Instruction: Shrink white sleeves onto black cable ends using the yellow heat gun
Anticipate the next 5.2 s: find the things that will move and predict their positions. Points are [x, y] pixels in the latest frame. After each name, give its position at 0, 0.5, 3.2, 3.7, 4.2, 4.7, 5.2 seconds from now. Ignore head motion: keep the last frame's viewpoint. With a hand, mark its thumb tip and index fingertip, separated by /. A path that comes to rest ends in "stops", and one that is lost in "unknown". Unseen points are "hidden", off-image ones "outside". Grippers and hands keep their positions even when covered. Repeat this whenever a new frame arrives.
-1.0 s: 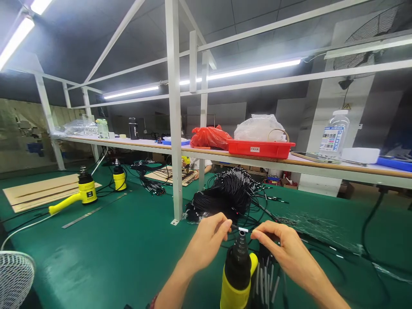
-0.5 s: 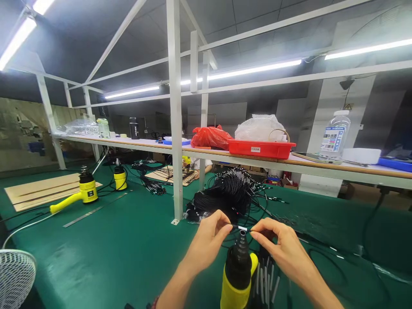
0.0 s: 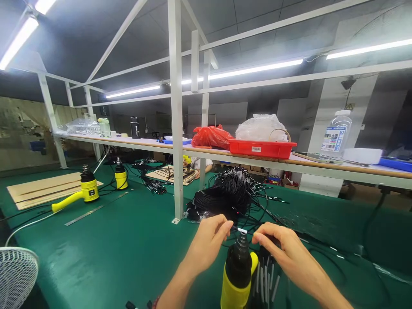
black cable with white sleeve: hidden hidden hidden [255, 247] [247, 232] [245, 229] [245, 229]

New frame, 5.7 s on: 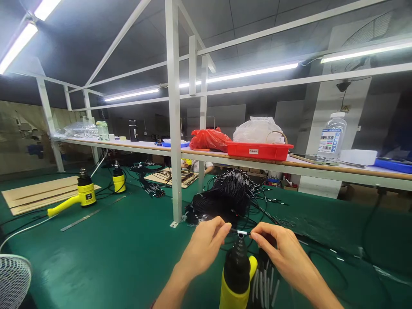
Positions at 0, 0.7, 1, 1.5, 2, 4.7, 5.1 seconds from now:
left hand: [229, 224]/[228, 240] [228, 220]/[226, 238] [228, 222]/[228, 239] [227, 222]/[226, 241] [229, 229]/[232, 233] unknown

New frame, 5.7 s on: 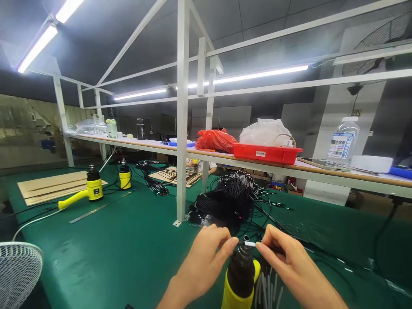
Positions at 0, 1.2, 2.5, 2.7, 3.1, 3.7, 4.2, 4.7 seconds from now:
black cable with white sleeve: [249, 244] [248, 234] [248, 234] [248, 234] [249, 235] [248, 234] stops
left hand: [235, 238]/[228, 256] [233, 222]/[230, 240] [235, 227]/[234, 237] [235, 228]/[234, 235] [234, 221]/[231, 239] [235, 230]/[238, 229] [235, 230]/[239, 231] [234, 224]/[234, 235]
right hand: [256, 241]/[268, 256] [257, 233]/[259, 249] stops

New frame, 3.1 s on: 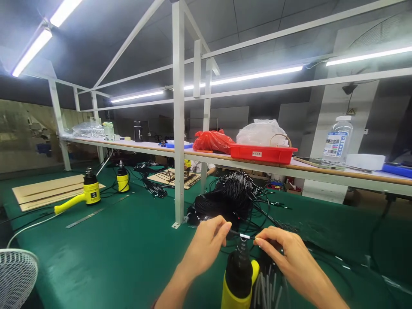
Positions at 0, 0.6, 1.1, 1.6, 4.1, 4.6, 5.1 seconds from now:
left hand: [230, 223]/[228, 240] [231, 231]/[235, 230] [231, 231]/[236, 232] [231, 225]/[231, 236] unknown

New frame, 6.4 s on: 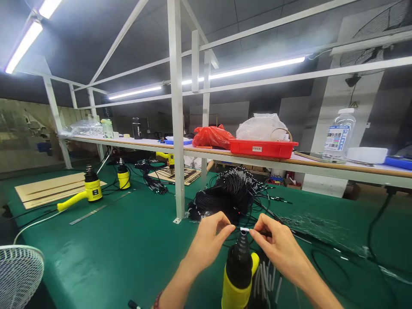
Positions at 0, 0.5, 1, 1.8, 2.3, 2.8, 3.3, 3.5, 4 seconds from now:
left hand: [233, 224]/[231, 233] [233, 220]/[231, 240] [232, 219]/[230, 239] [232, 221]/[229, 238] [231, 219]/[230, 238] [232, 223]/[230, 235] [234, 226]/[237, 227] [234, 225]/[237, 228] [233, 221]/[228, 243]

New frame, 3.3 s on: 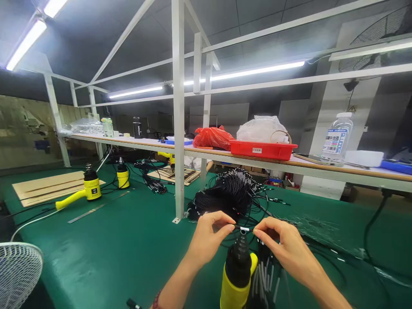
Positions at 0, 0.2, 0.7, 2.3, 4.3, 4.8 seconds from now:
left hand: [234, 225]/[237, 226] [234, 224]/[237, 227] [233, 221]/[228, 242] unknown

